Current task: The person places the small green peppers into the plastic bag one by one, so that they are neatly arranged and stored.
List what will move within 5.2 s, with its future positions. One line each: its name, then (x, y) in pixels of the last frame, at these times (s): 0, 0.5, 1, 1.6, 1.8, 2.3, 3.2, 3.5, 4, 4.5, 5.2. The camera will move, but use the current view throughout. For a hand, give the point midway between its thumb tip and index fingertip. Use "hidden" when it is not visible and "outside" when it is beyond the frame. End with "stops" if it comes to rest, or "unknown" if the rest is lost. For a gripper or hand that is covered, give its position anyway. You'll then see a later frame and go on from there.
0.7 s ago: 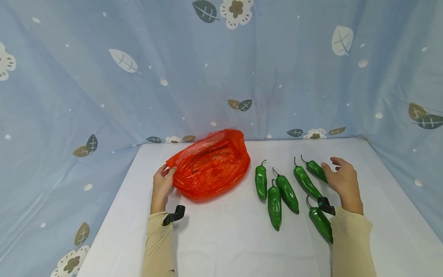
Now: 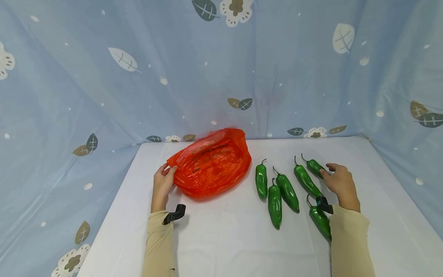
small green pepper: (318, 170) (319, 173) (320, 176) (319, 175) (318, 174) (311, 170) (295, 168) (287, 169) (270, 165) (256, 164) (236, 162)
right hand: (326, 169) (327, 174) (327, 175) (325, 173) (324, 172) (317, 166) (300, 163) (292, 163) (276, 161) (264, 159) (243, 157)

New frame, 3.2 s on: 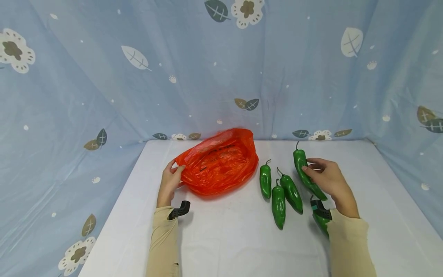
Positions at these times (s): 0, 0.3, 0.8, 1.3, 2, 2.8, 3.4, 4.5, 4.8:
small green pepper: (302, 167) (295, 167) (280, 163) (268, 160) (248, 158) (232, 160) (222, 163) (210, 167) (208, 167)
right hand: (305, 164) (297, 164) (282, 161) (269, 159) (249, 156) (232, 159) (221, 162) (209, 167) (207, 168)

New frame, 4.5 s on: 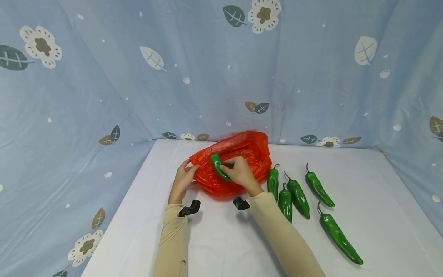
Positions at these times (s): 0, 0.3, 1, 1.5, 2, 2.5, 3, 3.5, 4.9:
small green pepper: (219, 167) (217, 168) (214, 171) stops
right hand: (218, 167) (216, 168) (213, 170) (211, 173) (210, 175) (210, 176) (210, 175) (213, 172) (254, 161)

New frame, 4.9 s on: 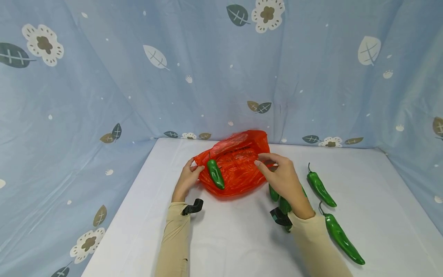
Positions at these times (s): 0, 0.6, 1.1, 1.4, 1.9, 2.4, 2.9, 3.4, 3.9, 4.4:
right hand: (256, 161) (290, 163) (320, 173) (334, 183) (349, 196) (351, 205) (354, 212) (350, 220) (344, 229) (341, 233)

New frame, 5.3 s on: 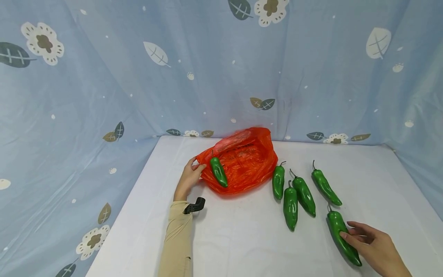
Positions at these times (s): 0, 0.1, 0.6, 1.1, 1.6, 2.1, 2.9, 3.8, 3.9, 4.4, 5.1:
long green pepper: (342, 237) (341, 235) (338, 225) (330, 211) (316, 194) (303, 182) (287, 167) (271, 159) (269, 159) (262, 158) (251, 156)
right hand: (345, 231) (345, 229) (342, 220) (333, 206) (318, 189) (305, 176) (288, 162) (271, 155) (269, 155) (263, 154) (251, 153)

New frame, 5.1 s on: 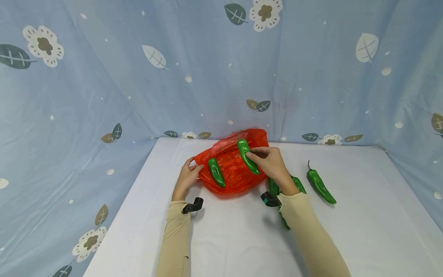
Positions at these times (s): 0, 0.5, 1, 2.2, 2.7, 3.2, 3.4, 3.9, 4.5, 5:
long green pepper: (247, 156) (240, 158) (236, 159) (231, 164) (229, 165) (228, 167) (227, 168) (226, 170) stops
right hand: (247, 153) (239, 154) (236, 156) (230, 161) (228, 163) (227, 165) (226, 165) (226, 167) (225, 169) (224, 170)

